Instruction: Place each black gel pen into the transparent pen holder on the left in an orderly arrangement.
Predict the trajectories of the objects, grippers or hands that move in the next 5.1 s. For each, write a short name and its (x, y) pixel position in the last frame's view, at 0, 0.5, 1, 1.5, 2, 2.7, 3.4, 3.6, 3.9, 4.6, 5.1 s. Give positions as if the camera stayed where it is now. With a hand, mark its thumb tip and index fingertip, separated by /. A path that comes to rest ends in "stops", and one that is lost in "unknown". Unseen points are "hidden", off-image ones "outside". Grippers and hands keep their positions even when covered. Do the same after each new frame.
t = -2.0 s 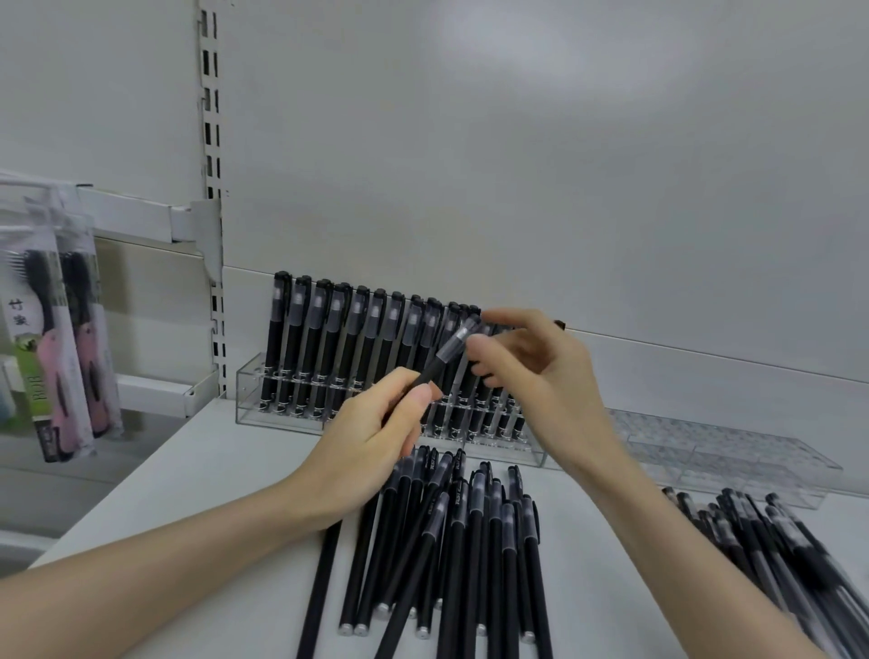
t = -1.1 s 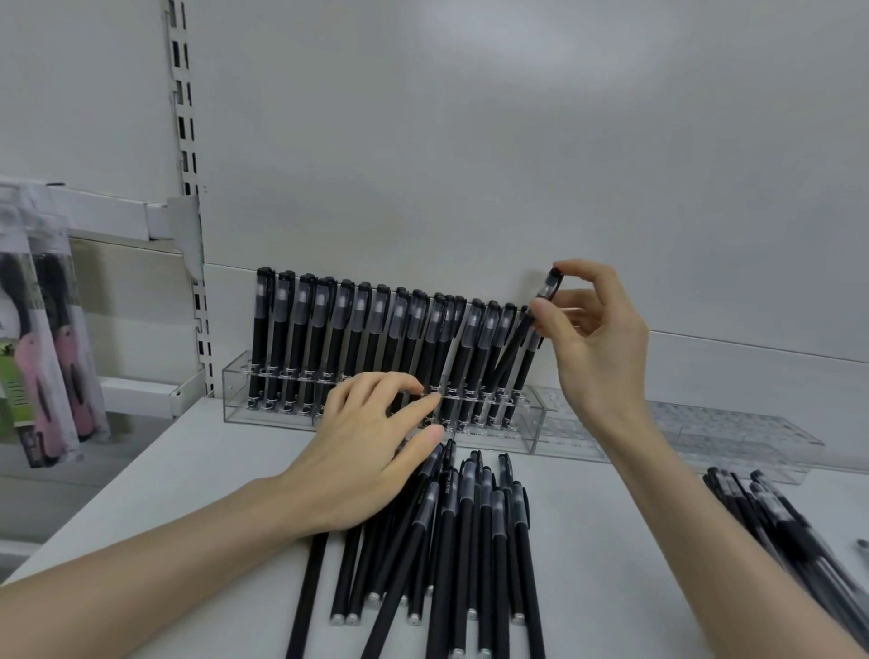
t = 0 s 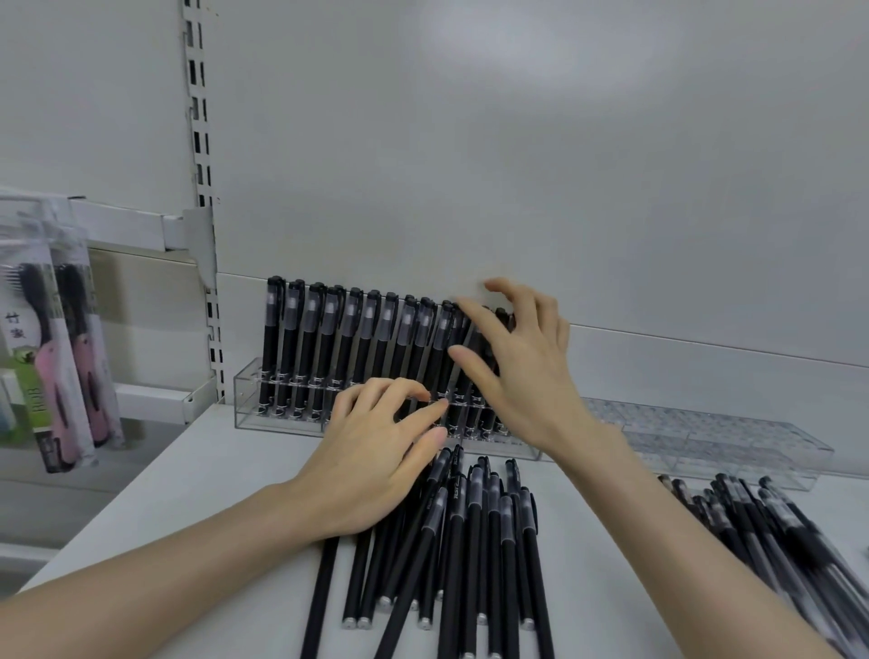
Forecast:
black gel pen: hidden hidden hidden hidden hidden (520, 358) (550, 338) (539, 350) (524, 368) hidden hidden
black gel pen: hidden hidden hidden hidden hidden (466, 386) (445, 378) (450, 369) (448, 379) (484, 391) (541, 368)
left hand: (443, 423)/(452, 396) (442, 421)/(450, 400) (473, 425)/(461, 432) (484, 525)/(433, 484) (448, 500)/(418, 530) (498, 374)/(500, 396) (458, 368)/(478, 380) (456, 372)/(477, 379) (444, 378)/(466, 396) (475, 407)/(497, 405) (486, 428)/(481, 408)
right hand: (455, 340)/(459, 301) (472, 339)/(476, 302) (529, 351)/(518, 351) (490, 516)/(478, 483) (501, 512)/(487, 487) (534, 327)/(532, 303) (563, 309)/(580, 268) (547, 320)/(565, 280) (537, 329)/(540, 303) (501, 356)/(506, 330) (555, 335)/(577, 292)

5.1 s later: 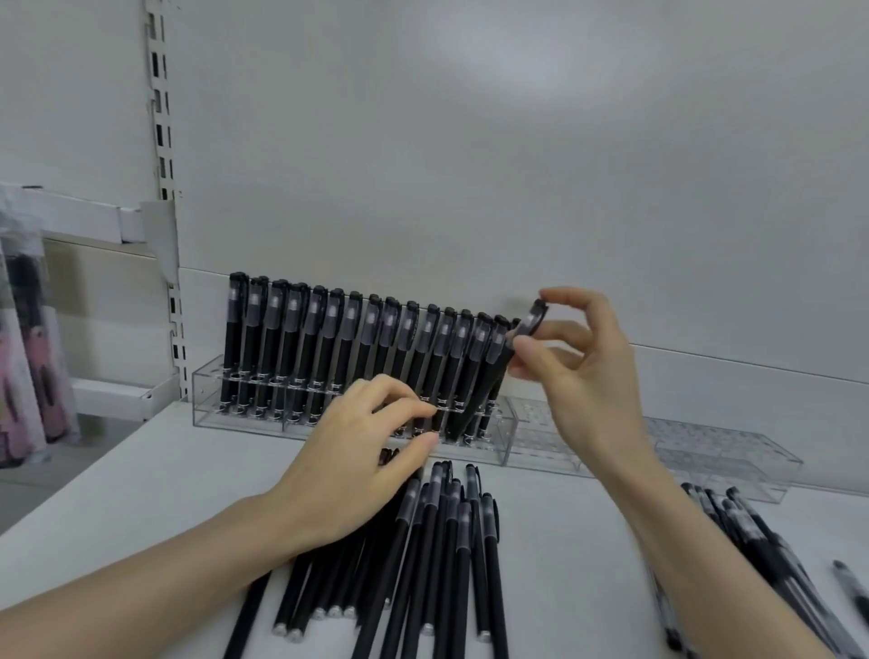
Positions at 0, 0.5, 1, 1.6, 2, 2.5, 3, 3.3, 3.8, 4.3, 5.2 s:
black gel pen: (498, 370) (522, 346) (501, 381) (503, 389) (503, 389) (503, 389) (503, 389) hidden hidden hidden hidden
black gel pen: hidden hidden hidden hidden hidden (302, 527) (306, 454) (261, 401) (252, 307) (236, 321) (226, 347)
black gel pen: hidden hidden hidden hidden hidden (253, 576) (243, 505) (203, 444) (163, 359) (178, 360) (182, 354)
left hand: (440, 430)/(441, 410) (427, 436)/(438, 393) (427, 437)/(439, 391) (428, 406)/(420, 411) (372, 522)/(326, 454) (343, 525)/(305, 504) (322, 441)/(325, 467) (254, 400)/(253, 421) (149, 312)/(178, 307) (142, 333)/(176, 348) (147, 340)/(179, 361)
right hand: (515, 336)/(534, 293) (539, 320)/(549, 280) (518, 345)/(510, 314) (500, 346)/(494, 347) (376, 478)/(374, 444) (366, 497)/(365, 467) (334, 399)/(342, 378) (266, 318)/(290, 320) (251, 254)/(257, 228) (226, 270)/(220, 238) (217, 299)/(210, 279)

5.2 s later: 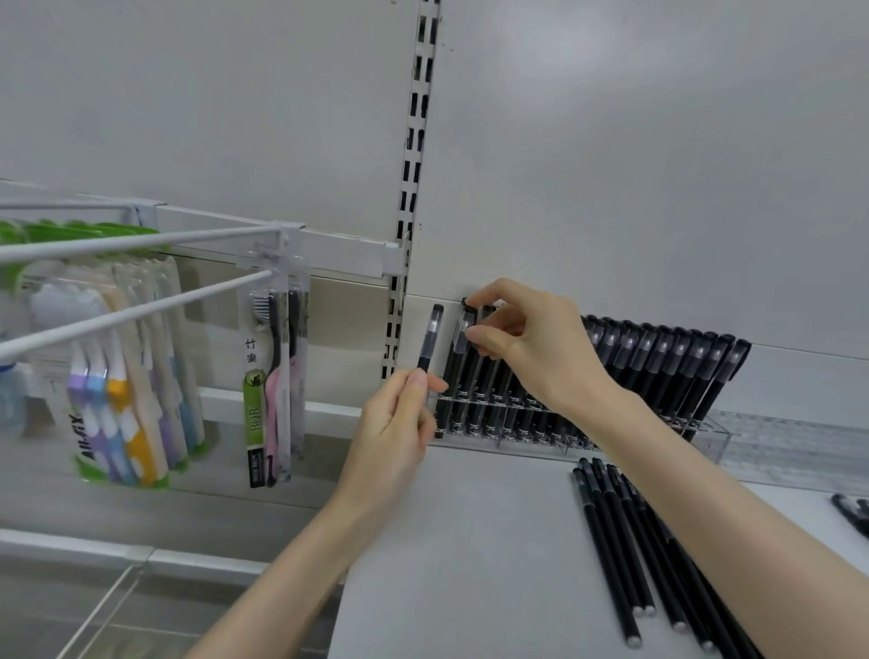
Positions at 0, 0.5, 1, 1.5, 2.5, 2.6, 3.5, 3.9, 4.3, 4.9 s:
black gel pen: (420, 378) (465, 390) (501, 339) (480, 364) (473, 370) stops
black gel pen: hidden hidden hidden hidden hidden hidden hidden (578, 510) (600, 425) (515, 340)
black gel pen: hidden hidden hidden hidden hidden hidden hidden (546, 526) (547, 467) (445, 378)
left hand: (417, 368)/(446, 388) (464, 398)/(478, 398) (459, 402)/(433, 361) (465, 394)/(440, 387) (463, 390)/(435, 388) (460, 393)/(434, 390) (645, 525)/(579, 502) (615, 516)/(596, 547) (613, 449)/(623, 466) (452, 362)/(468, 386)
right hand: (470, 326)/(464, 308) (495, 341)/(490, 310) (528, 298)/(534, 254) (494, 327)/(493, 292) (492, 337)/(485, 309) (495, 336)/(489, 306) (648, 510)/(620, 487) (661, 500)/(631, 482) (646, 382)/(637, 361) (528, 305)/(551, 262)

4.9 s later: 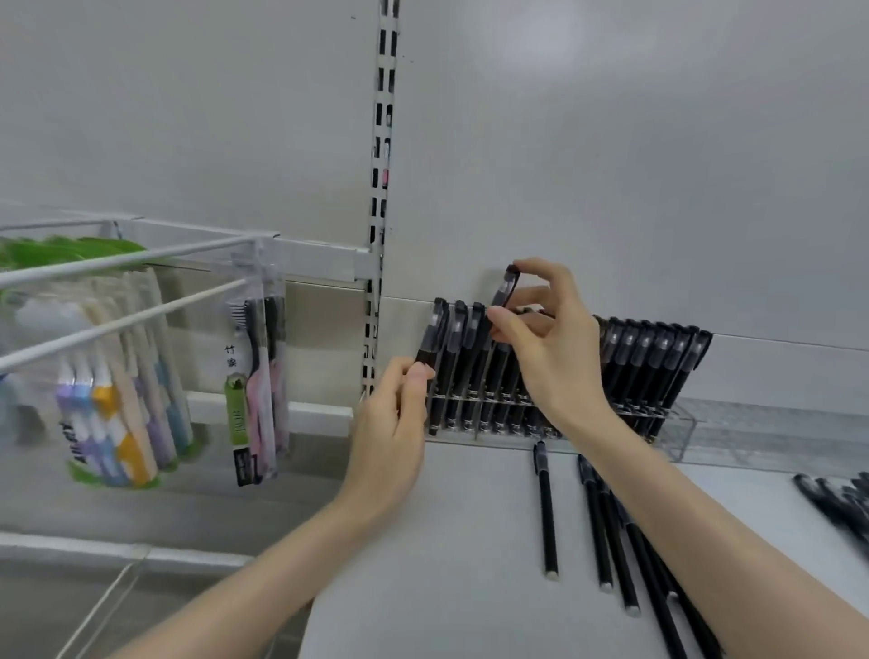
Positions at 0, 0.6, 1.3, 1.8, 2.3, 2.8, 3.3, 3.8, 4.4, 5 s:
black gel pen: (483, 338) (464, 367) stops
black gel pen: (418, 376) (417, 369) (468, 387) (503, 337) (482, 373) stops
black gel pen: hidden hidden hidden hidden hidden hidden hidden hidden (598, 490) (525, 372)
black gel pen: hidden hidden hidden hidden hidden hidden hidden hidden (606, 483) (503, 382)
black gel pen: hidden hidden hidden hidden hidden hidden hidden hidden (619, 487) (507, 366)
left hand: (420, 362)/(436, 384) (412, 368)/(434, 385) (462, 405)/(474, 401) (456, 399)/(415, 362) (448, 389)/(415, 376) (435, 395)/(406, 374) (574, 483)/(537, 474) (627, 518)/(570, 506) (627, 492)/(630, 529) (514, 388)/(515, 403)
right hand: (492, 305)/(512, 264) (477, 337)/(473, 310) (484, 358)/(487, 317) (514, 300)/(531, 266) (492, 338)/(487, 311) (501, 338)/(497, 307) (609, 441)/(599, 451) (649, 507)/(619, 489) (678, 484)/(640, 439) (546, 338)/(545, 298)

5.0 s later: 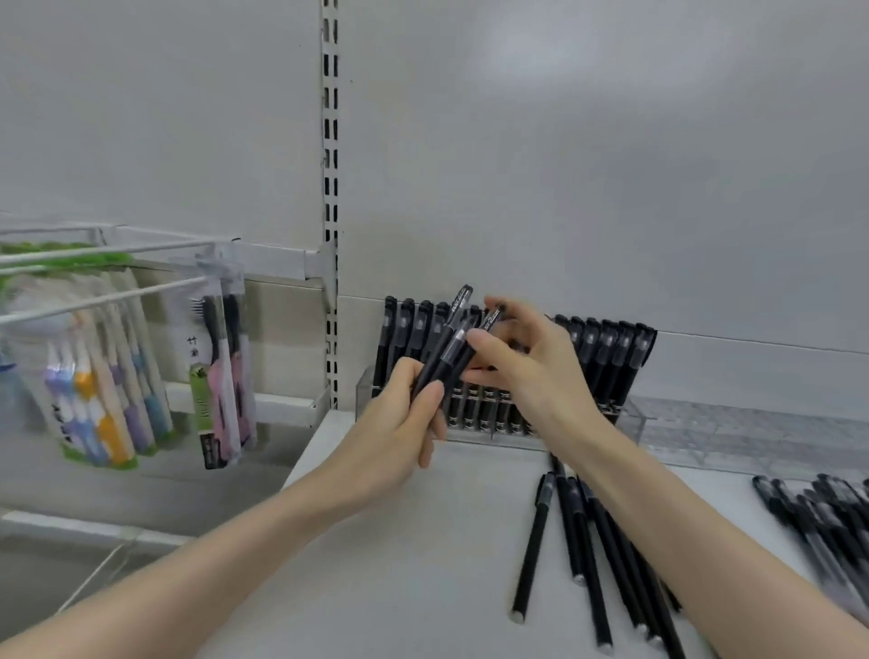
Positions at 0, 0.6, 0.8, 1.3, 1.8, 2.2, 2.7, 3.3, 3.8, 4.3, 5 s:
black gel pen: (460, 364) (460, 337) (446, 360) hidden hidden hidden hidden hidden (446, 368) stops
black gel pen: (437, 372) (405, 353) (396, 353) (431, 377) (444, 371) (472, 348) (476, 356) (468, 364) (462, 370) stops
black gel pen: (433, 356) (401, 337) (386, 339) (431, 362) (426, 362) (400, 348) (416, 358) (437, 370) (501, 345) (483, 363) (479, 372)
left hand: (439, 376)/(441, 391) (395, 353)/(406, 366) (384, 356)/(396, 369) (422, 389)/(422, 400) (423, 389)/(423, 403) (400, 367)/(406, 380) (398, 370)/(399, 394) (420, 394)/(416, 401) (409, 380)/(379, 357) (409, 381)/(370, 371) (407, 380)/(365, 374)
right hand: (470, 329)/(477, 294) (465, 310)/(469, 273) (453, 329)/(455, 296) (444, 343)/(450, 320) (461, 340)/(462, 308) (493, 314)/(506, 278) (482, 323)/(477, 288) (462, 330)/(466, 311) (510, 303)/(526, 270) (489, 329)/(495, 300) (482, 341)/(480, 313)

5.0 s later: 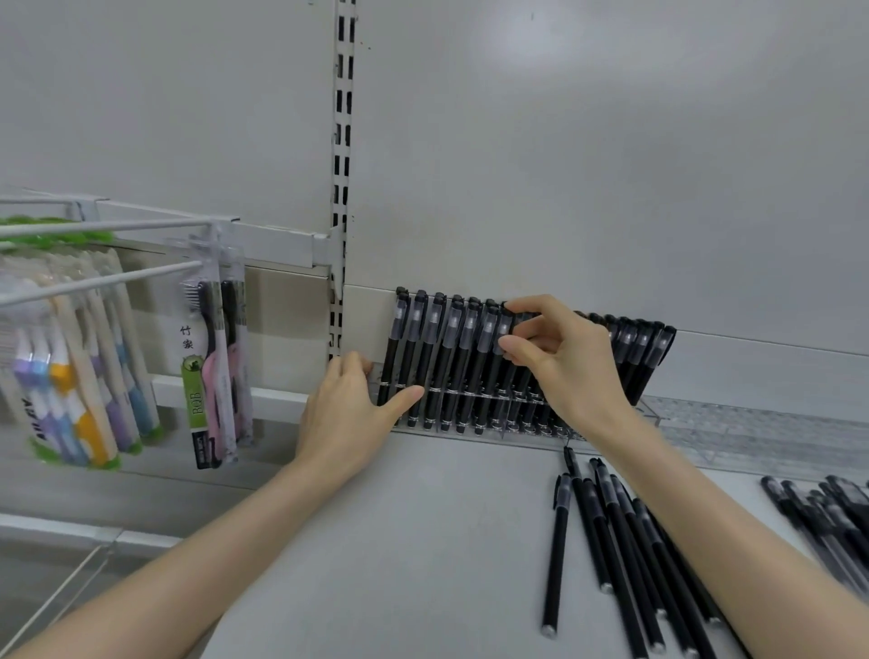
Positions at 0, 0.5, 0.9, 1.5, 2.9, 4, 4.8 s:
black gel pen: hidden hidden hidden (612, 537) (561, 339) (523, 361) hidden
black gel pen: hidden hidden hidden (597, 540) (501, 371) (494, 369) (517, 383)
black gel pen: hidden hidden hidden (579, 553) (481, 376) (468, 385) (484, 398)
left hand: (420, 377)/(373, 370) (429, 417)/(398, 424) (637, 525)/(553, 493) (596, 523)/(597, 552) (523, 385)/(509, 402) (488, 375)/(496, 397) (508, 391)/(514, 407)
right hand: (502, 337)/(502, 308) (566, 373)/(559, 380) (631, 496)/(612, 490) (630, 512)/(593, 476) (569, 307)/(591, 269) (537, 325)/(530, 294) (537, 344)/(538, 318)

